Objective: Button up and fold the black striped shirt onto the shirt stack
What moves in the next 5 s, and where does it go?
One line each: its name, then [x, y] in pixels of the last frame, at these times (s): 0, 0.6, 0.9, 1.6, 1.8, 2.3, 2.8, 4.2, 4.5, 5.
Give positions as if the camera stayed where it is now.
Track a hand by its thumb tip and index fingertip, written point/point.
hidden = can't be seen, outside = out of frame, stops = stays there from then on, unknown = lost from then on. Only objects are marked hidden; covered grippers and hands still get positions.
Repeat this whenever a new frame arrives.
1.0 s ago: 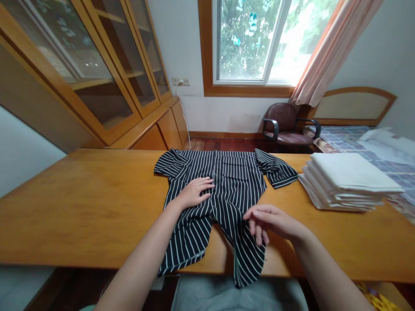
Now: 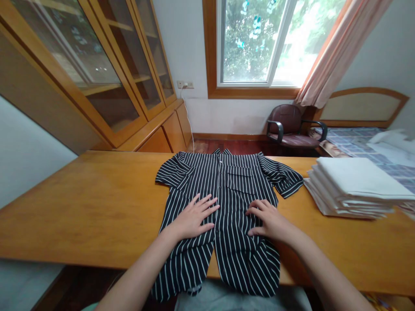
left hand: [214, 227]/[221, 206] [220, 245]/[226, 230] [194, 188]/[195, 186] [197, 174]/[196, 176] [213, 170]/[209, 173] [218, 173]/[217, 176] [214, 174]/[213, 175] [219, 179]/[217, 174] stops
right hand: [249, 233]/[246, 217] [229, 199]/[228, 202] [214, 188]/[212, 191] [211, 183]/[209, 185] [221, 174]/[220, 176] [219, 182]/[222, 176] [223, 184]/[221, 177] [223, 180]/[222, 180] stops

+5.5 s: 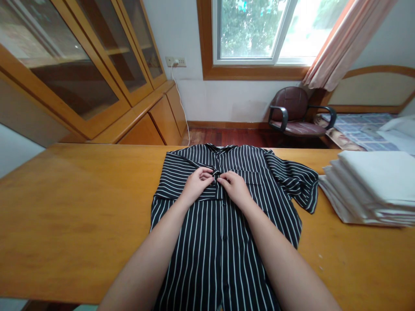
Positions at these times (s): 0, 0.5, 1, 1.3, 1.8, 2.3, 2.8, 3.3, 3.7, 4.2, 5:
left hand: [214, 179]/[212, 173] [211, 177]/[213, 173] [215, 179]/[213, 174] [215, 180]/[213, 175] [215, 180]/[212, 175] [215, 180]/[212, 177] [214, 179]/[210, 177] [215, 179]/[211, 178] [215, 179]/[211, 177] [215, 180]/[212, 178] [215, 179]/[216, 180]

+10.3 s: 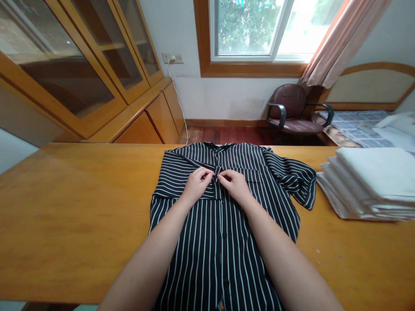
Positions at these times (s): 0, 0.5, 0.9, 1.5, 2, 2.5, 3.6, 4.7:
black striped shirt: [221, 217] [221, 217] [221, 217] [221, 217] [221, 218] [217, 226] [209, 228] [207, 232]
left hand: [211, 174]/[214, 176] [213, 176]/[215, 176] [215, 178]/[215, 177] [215, 177]/[215, 179] [213, 175]/[216, 178] [204, 189]/[208, 191] [203, 205]/[210, 196] [192, 194]/[203, 191]
right hand: [220, 177]/[217, 179] [220, 176]/[218, 178] [220, 177]/[218, 178] [220, 177]/[218, 179] [227, 170]/[224, 171] [224, 180]/[221, 184] [301, 197]/[303, 189] [237, 216]/[231, 212]

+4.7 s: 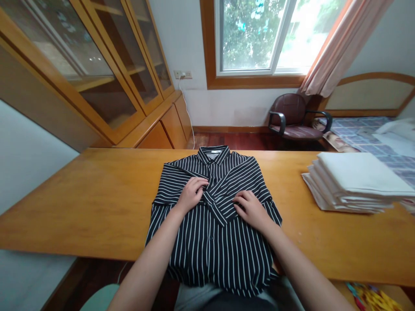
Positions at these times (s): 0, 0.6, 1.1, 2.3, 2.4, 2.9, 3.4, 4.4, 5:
left hand: [201, 187]/[210, 185] [207, 203]/[212, 197] [208, 198]/[212, 198] [222, 193]/[221, 198] [226, 193]/[225, 198] [228, 196]/[227, 197] [229, 202]/[230, 199] [228, 196]/[227, 198] [228, 196]/[228, 197]
right hand: [236, 205]/[232, 202] [215, 214]/[218, 209] [213, 213]/[217, 209] [236, 198]/[231, 197] [237, 198]/[232, 197] [236, 201]/[229, 202] [237, 199]/[235, 198] [233, 200]/[231, 200] [233, 201]/[229, 200]

